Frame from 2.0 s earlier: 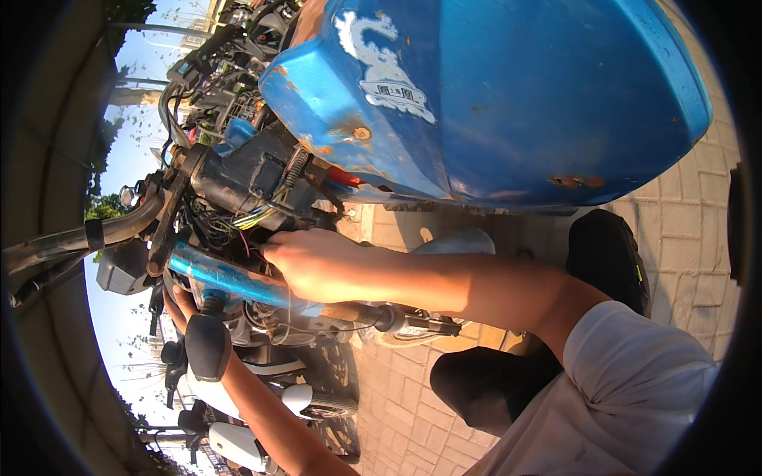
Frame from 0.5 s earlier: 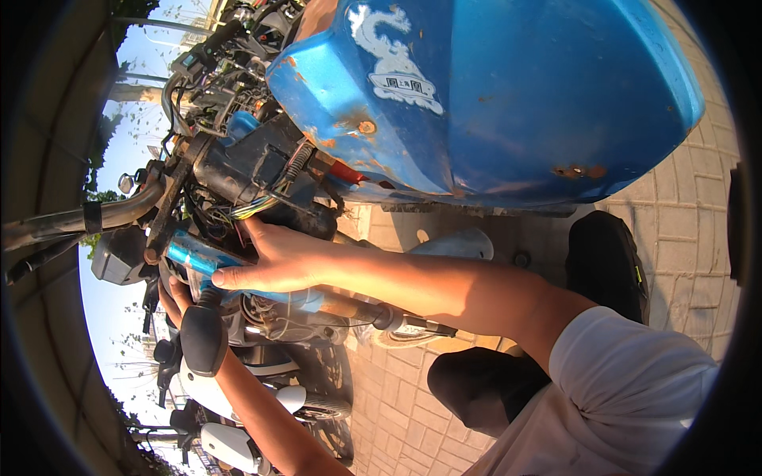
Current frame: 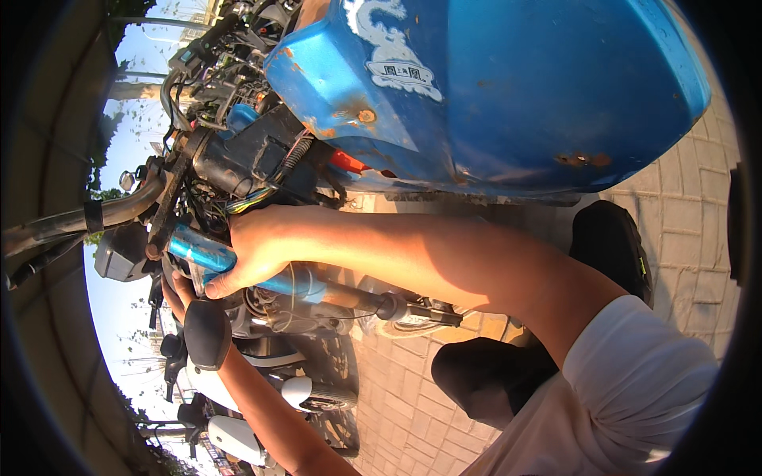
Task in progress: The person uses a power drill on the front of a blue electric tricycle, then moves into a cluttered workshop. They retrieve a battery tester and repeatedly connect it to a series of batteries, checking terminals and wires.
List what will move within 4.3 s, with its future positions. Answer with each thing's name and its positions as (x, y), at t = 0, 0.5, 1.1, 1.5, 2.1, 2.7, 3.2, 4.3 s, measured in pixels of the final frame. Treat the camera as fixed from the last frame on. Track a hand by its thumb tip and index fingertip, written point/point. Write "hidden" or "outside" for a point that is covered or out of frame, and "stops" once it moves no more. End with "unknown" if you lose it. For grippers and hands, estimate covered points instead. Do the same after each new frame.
multicolored wire bundle: (250, 201) (253, 200) (253, 200) (253, 201) (261, 212) (262, 213) (263, 213) (251, 207)
left hand: (184, 278)/(165, 270) (182, 284)/(166, 271) (178, 283)/(169, 274) (176, 282)/(171, 271) (190, 281)/(170, 269) (201, 279)/(172, 269) (177, 283)/(169, 273) (180, 274)/(171, 270)
right hand: (220, 297)/(232, 256) (206, 265)/(237, 257) (217, 276)/(228, 225) (205, 233)/(242, 260) (253, 299)/(289, 246) (182, 282)/(220, 269) (244, 269)/(259, 226) (217, 254)/(235, 243)

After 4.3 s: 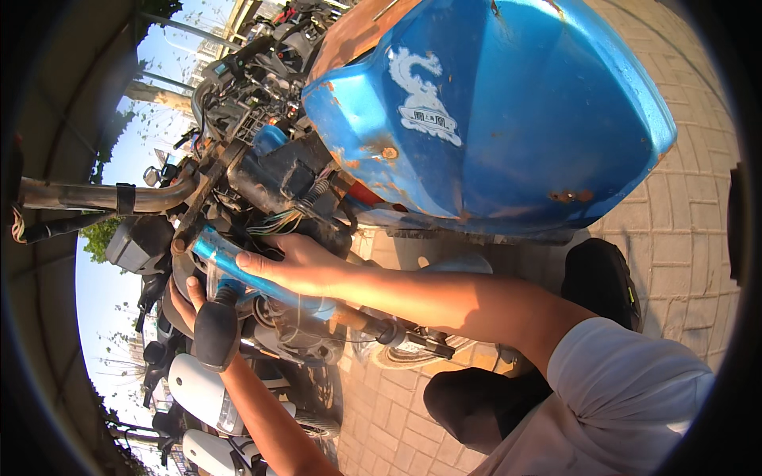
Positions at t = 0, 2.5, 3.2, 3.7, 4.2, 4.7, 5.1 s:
bunch of pliers and tape roll: hidden (528, 309) (535, 298) (524, 304) (516, 309) (508, 312) (510, 329)
right hand: (235, 262)/(248, 256) (521, 326)/(531, 322) (537, 303)/(541, 288) (534, 305)/(536, 298) (523, 317)/(527, 306) (511, 327)/(516, 319) (512, 334)/(514, 335)

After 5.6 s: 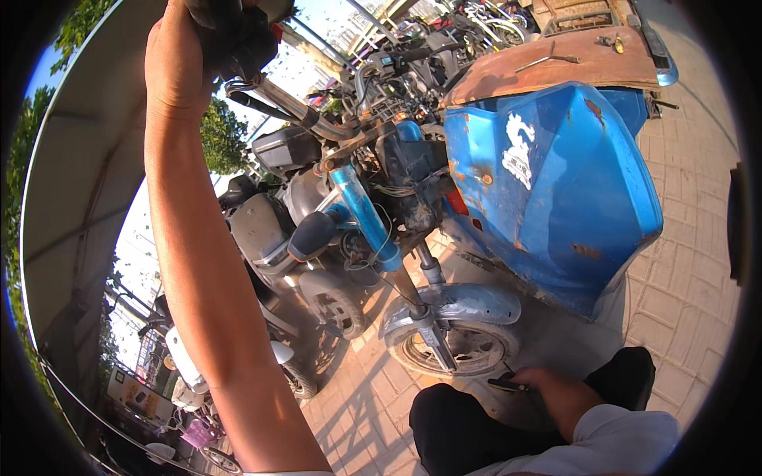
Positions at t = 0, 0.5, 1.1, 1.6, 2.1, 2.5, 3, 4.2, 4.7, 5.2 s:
bunch of pliers and tape roll: (508, 382) (507, 400) hidden hidden outside outside outside outside outside outside
left hand: outside (273, 22)/(273, 33) (298, 56)/(299, 64) (401, 121)/(361, 126) (372, 163)/(367, 165) (372, 163)/(362, 169) (367, 161)/(367, 171) (410, 113)/(398, 117) (411, 105)/(400, 107) (390, 85)/(381, 96)
right hand: (504, 386)/(507, 390) (498, 402)/(508, 412) unknown

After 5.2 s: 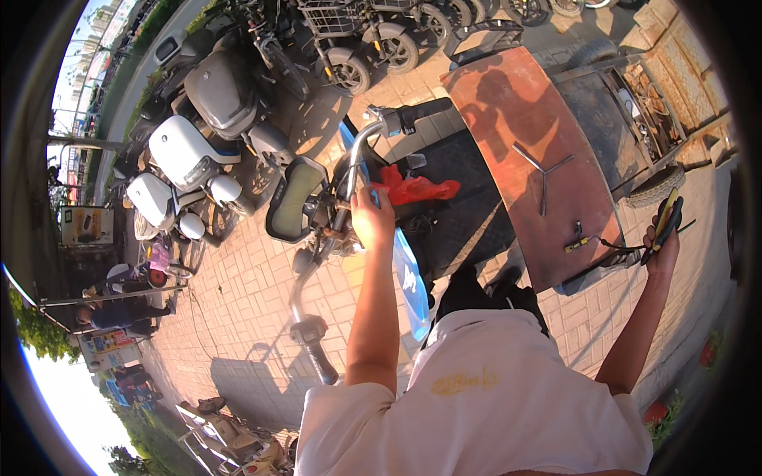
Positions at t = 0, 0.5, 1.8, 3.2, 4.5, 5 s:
bunch of pliers and tape roll: (664, 224) (566, 215) (570, 238) (574, 229) (493, 272) (536, 244)
yellow and black screwdriver: (579, 243) (579, 243) (579, 243) (579, 243) (579, 243) (554, 231)
left hand: (379, 186)/(368, 186) (311, 198)/(302, 199) (396, 116)/(390, 103) (439, 194)/(437, 185) (491, 254)/(499, 259) (530, 234)/(541, 233)
right hand: (668, 214)/(659, 211) (568, 209)/(571, 216) (565, 241)/(569, 244) (579, 229)/(576, 230) (561, 245)/(568, 252) (554, 249)/(548, 244)

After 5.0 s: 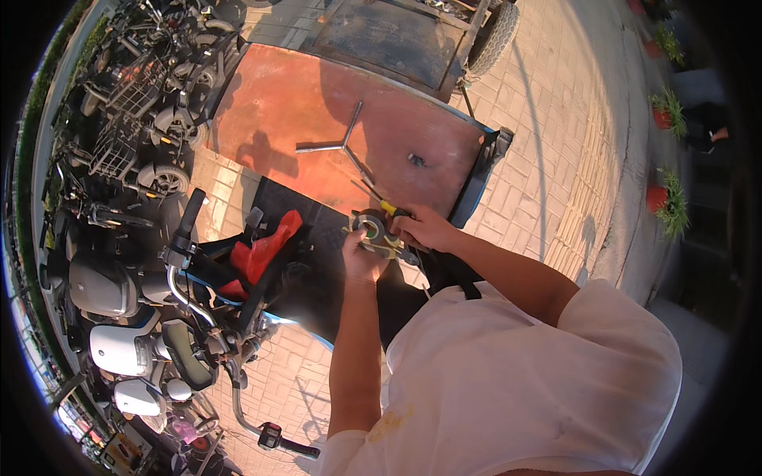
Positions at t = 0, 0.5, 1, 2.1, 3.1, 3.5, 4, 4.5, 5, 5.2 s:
bunch of pliers and tape roll: (374, 233) (331, 343) (366, 406) (454, 428) (361, 461) (329, 471) outside outside outside outside
yellow and black screwdriver: (383, 203) (338, 328) (348, 404) hidden hidden hidden hidden hidden hidden hidden
Y-shaped socket wrench: (343, 145) (345, 145) (436, 156) (405, 361) (244, 446) (244, 459) (242, 461) outside outside outside
left hand: (359, 232)/(373, 216) (321, 346)/(324, 326) (366, 409)/(364, 395) (446, 428)/(449, 424) (354, 460)/(357, 457) (324, 472)/(329, 468) outside outside outside outside
right hand: (399, 217)/(393, 215) (361, 174)/(371, 158) (452, 183)/(458, 188) (415, 353)/(427, 354) (250, 439)/(251, 433) (245, 450)/(243, 444) (246, 454)/(244, 450) outside outside outside

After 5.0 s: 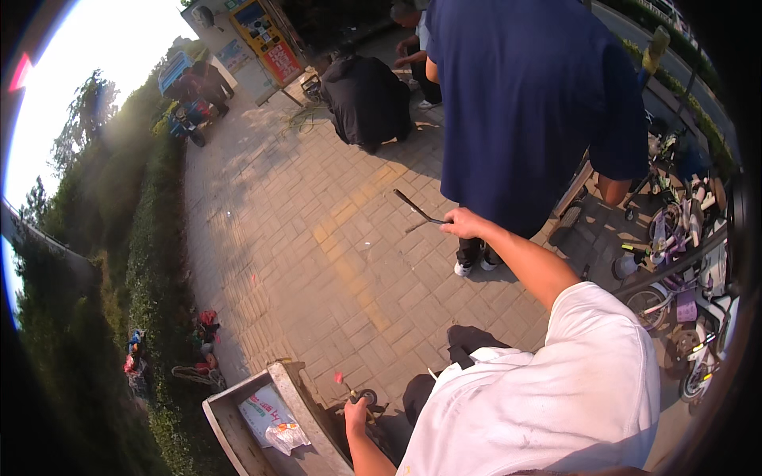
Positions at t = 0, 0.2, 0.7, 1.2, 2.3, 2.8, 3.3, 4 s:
bunch of pliers and tape roll: (367, 403) (352, 417) (289, 269) (328, 123) (471, 28) (472, 25) (448, 20) (409, 31)
Y-shaped socket wrench: (427, 219) (428, 165) (421, 198) (438, 178) (517, 128) (522, 34) (482, 26) (376, 26)
left hand: (366, 400)/(367, 401) (358, 406)/(361, 411) (292, 260)/(292, 268) (330, 119)/(331, 122) (470, 25)/(473, 28) (468, 23)/(471, 24) (443, 19)/(446, 20) (405, 31)/(408, 32)
right hand: (443, 229)/(449, 226) (425, 174)/(435, 178) (421, 206)/(431, 207) (428, 167)/(434, 176) (503, 112)/(505, 118) (526, 44)/(528, 47) (484, 27)/(486, 27) (467, 17)/(470, 17)

